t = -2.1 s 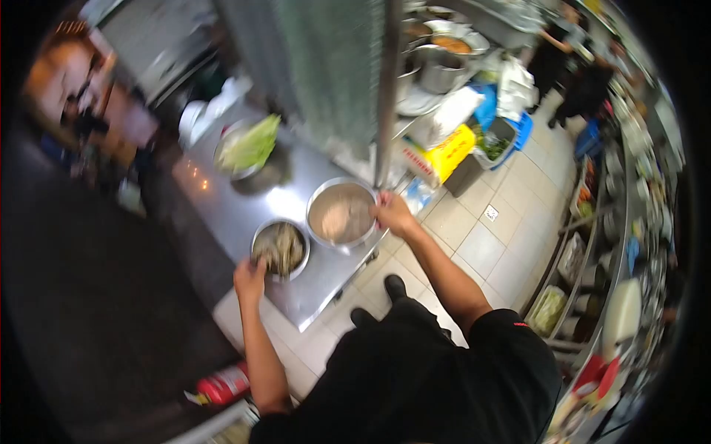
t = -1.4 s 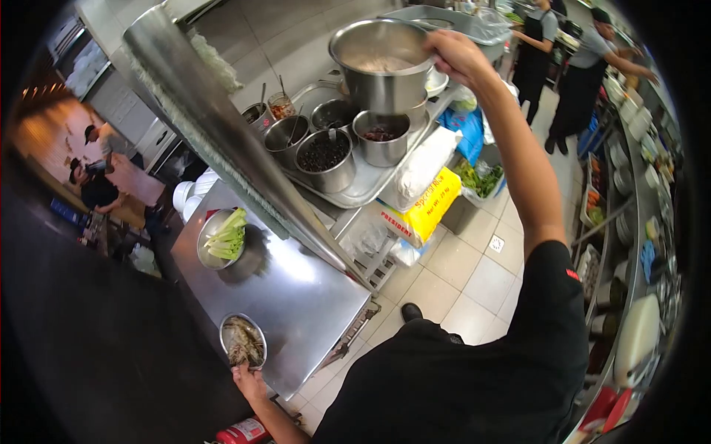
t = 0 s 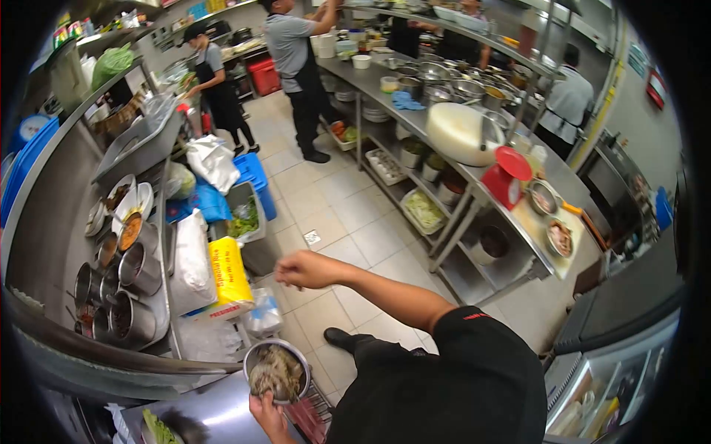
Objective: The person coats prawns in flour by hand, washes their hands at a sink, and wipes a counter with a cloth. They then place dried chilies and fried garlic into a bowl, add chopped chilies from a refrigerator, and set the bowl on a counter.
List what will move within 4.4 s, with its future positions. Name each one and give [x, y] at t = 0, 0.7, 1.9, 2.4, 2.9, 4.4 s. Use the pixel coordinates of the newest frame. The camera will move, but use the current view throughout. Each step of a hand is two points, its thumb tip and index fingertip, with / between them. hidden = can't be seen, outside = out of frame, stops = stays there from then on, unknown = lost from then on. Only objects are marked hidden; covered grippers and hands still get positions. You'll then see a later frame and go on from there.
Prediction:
small steel prawn bowl: [277, 372] [489, 314] [598, 245] [589, 219] [587, 199] [580, 165]
wide steel bowl of flour: hidden hidden [556, 240] [552, 236] [562, 248] [587, 172]
left hand: [270, 392]/[262, 384] [470, 329]/[469, 329] [595, 245]/[593, 243] [593, 222]/[593, 222] [593, 205]/[591, 203] [580, 170]/[579, 169]
right hand: [281, 280]/[286, 284] [522, 322]/[524, 307] [566, 238]/[562, 248] [549, 222]/[545, 220] [576, 246]/[571, 247] [594, 160]/[588, 159]

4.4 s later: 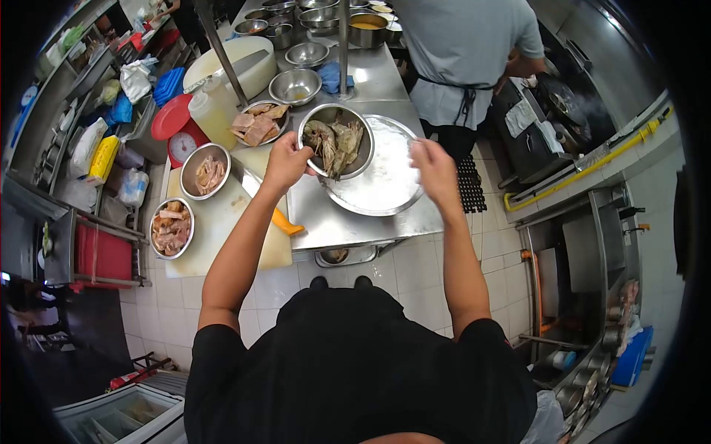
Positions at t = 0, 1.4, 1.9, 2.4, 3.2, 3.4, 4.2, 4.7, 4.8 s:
small steel prawn bowl: [336, 141] [274, 146] [270, 173] [269, 171] [292, 203] [279, 176] [309, 154] [315, 155] [315, 155]
raw prawn: hidden hidden hidden hidden hidden [375, 149] [408, 169] [409, 157] [410, 160]
left hand: [312, 149]/[312, 146] [252, 170]/[250, 170] [249, 193]/[247, 195] [248, 188]/[247, 196] [265, 218]/[264, 224] [257, 196]/[256, 203] [294, 166]/[281, 163] [310, 158]/[300, 149] [327, 161]/[322, 152]
right hand: [414, 147]/[415, 144] [365, 128]/[376, 133] [372, 134]/[369, 124] [385, 198]/[374, 170] [384, 184]/[381, 159] [382, 162]/[385, 146] [418, 178]/[427, 162] [420, 170]/[424, 157] [417, 173]/[421, 159]

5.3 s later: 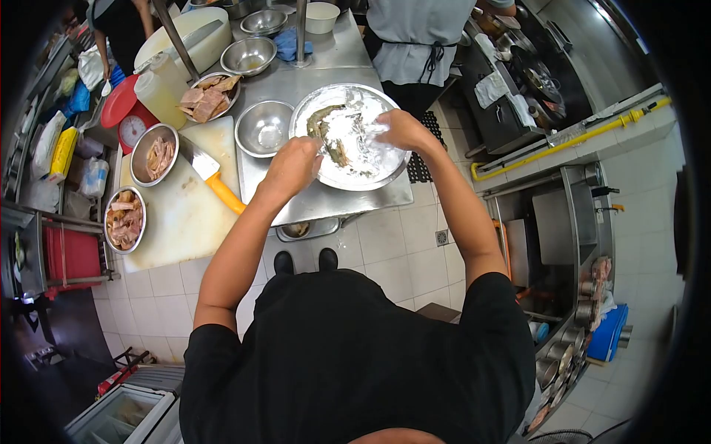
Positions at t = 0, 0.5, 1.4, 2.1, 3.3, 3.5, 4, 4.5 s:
left hand: [318, 158]/[316, 153] [314, 144]/[315, 134] [353, 135]/[349, 110] [335, 151]/[348, 135] [342, 139]/[343, 126] [353, 130]/[352, 119] [345, 137]/[349, 115] [340, 141]/[341, 118]
right hand: [376, 139]/[379, 127] [375, 149]/[384, 134] [383, 123]/[371, 109] [375, 147]/[370, 131] [377, 127]/[372, 117] [367, 119]/[368, 107] [367, 131]/[366, 112] [372, 140]/[370, 120]

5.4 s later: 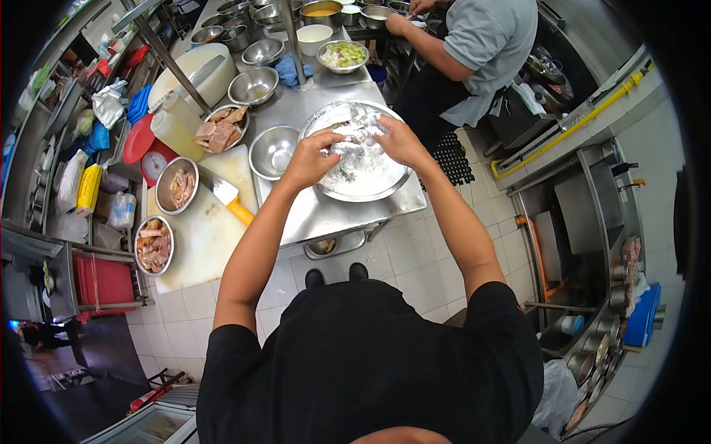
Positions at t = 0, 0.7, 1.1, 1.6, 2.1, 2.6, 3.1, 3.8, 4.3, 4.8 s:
raw prawn: [355, 141] [358, 137] [358, 136] [353, 127] [309, 124] [280, 156] [275, 160] stops
raw prawn: hidden hidden hidden hidden hidden [339, 146] [359, 154] [362, 153] [360, 148] [363, 157]
left hand: [337, 156]/[342, 141] [351, 151]/[350, 136] [344, 152]/[347, 139] [346, 134]/[342, 120] [303, 125]/[302, 111] [271, 153]/[266, 152] [311, 155]/[311, 143] [334, 173]/[334, 170] [347, 168]/[346, 151] [344, 178]/[346, 165]
right hand: [370, 142]/[372, 130] [363, 139]/[366, 132] [369, 140]/[365, 130] [363, 136]/[359, 119] [357, 147]/[356, 133] [350, 155]/[354, 145] [362, 173]/[367, 157] [386, 162]/[382, 146] [370, 151]/[363, 133] [377, 157]/[371, 139]

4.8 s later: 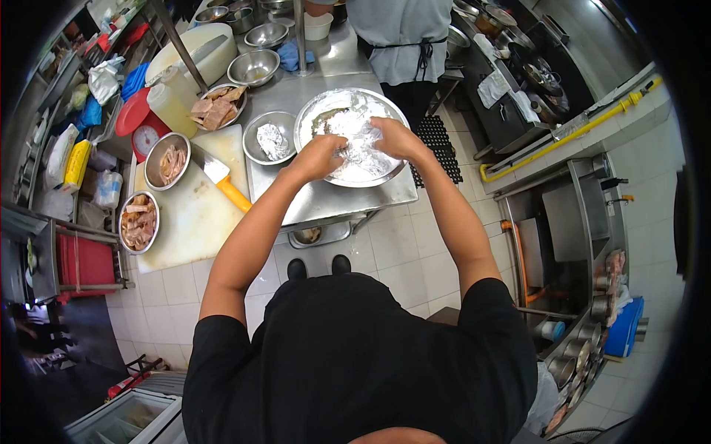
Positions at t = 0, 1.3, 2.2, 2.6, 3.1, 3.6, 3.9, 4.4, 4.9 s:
raw prawn: [360, 144] [353, 147] [357, 146] [357, 139] [358, 127] [262, 119] [273, 132] stops
raw prawn: hidden hidden hidden hidden hidden hidden [345, 139] [364, 131] [364, 136]
left hand: [340, 163]/[343, 150] [335, 156]/[344, 144] [340, 155]/[335, 149] [348, 153]/[349, 138] [342, 134]/[346, 121] [256, 120]/[254, 112] [265, 136]/[259, 129] [284, 122]/[283, 105] [346, 146]/[348, 133]
right hand: [374, 146]/[369, 127] [372, 162]/[365, 147] [374, 149]/[368, 130] [375, 149]/[368, 131] [381, 137]/[376, 118] [351, 150]/[340, 130] [352, 155]/[341, 135] [368, 120]/[359, 122] [375, 138]/[368, 126]

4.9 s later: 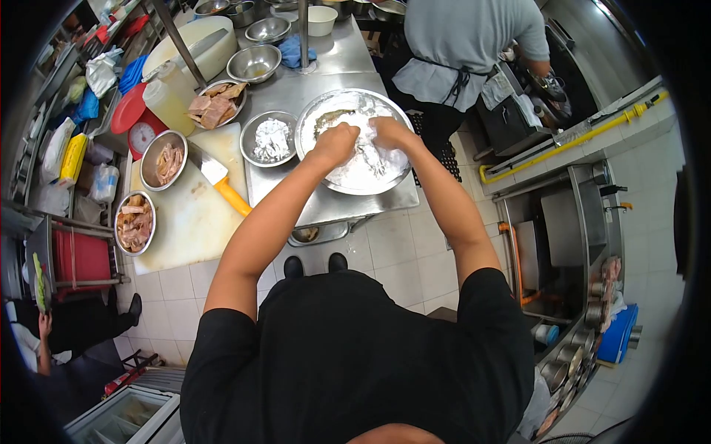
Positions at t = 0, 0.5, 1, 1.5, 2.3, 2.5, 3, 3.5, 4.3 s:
raw prawn: [368, 139] [366, 135] [360, 130] [358, 139] [361, 145] [362, 140] [364, 134] [278, 112] [278, 135]
raw prawn: [329, 118] [329, 118] [329, 118] [329, 118] [329, 118] [329, 118] [329, 118] [329, 118] [343, 145]
left hand: [349, 149]/[351, 136] [348, 152]/[351, 136] [344, 147]/[347, 128] [343, 150]/[346, 134] [351, 156]/[352, 142] [352, 153]/[349, 141] [361, 145]/[352, 132] [275, 115]/[271, 102] [265, 135]/[262, 126]
right hand: [378, 141]/[371, 128] [382, 139]/[372, 120] [378, 126]/[368, 111] [373, 151]/[371, 131] [378, 157]/[373, 134] [378, 154]/[374, 137] [383, 140]/[378, 118] [344, 125]/[344, 111] [356, 154]/[346, 143]

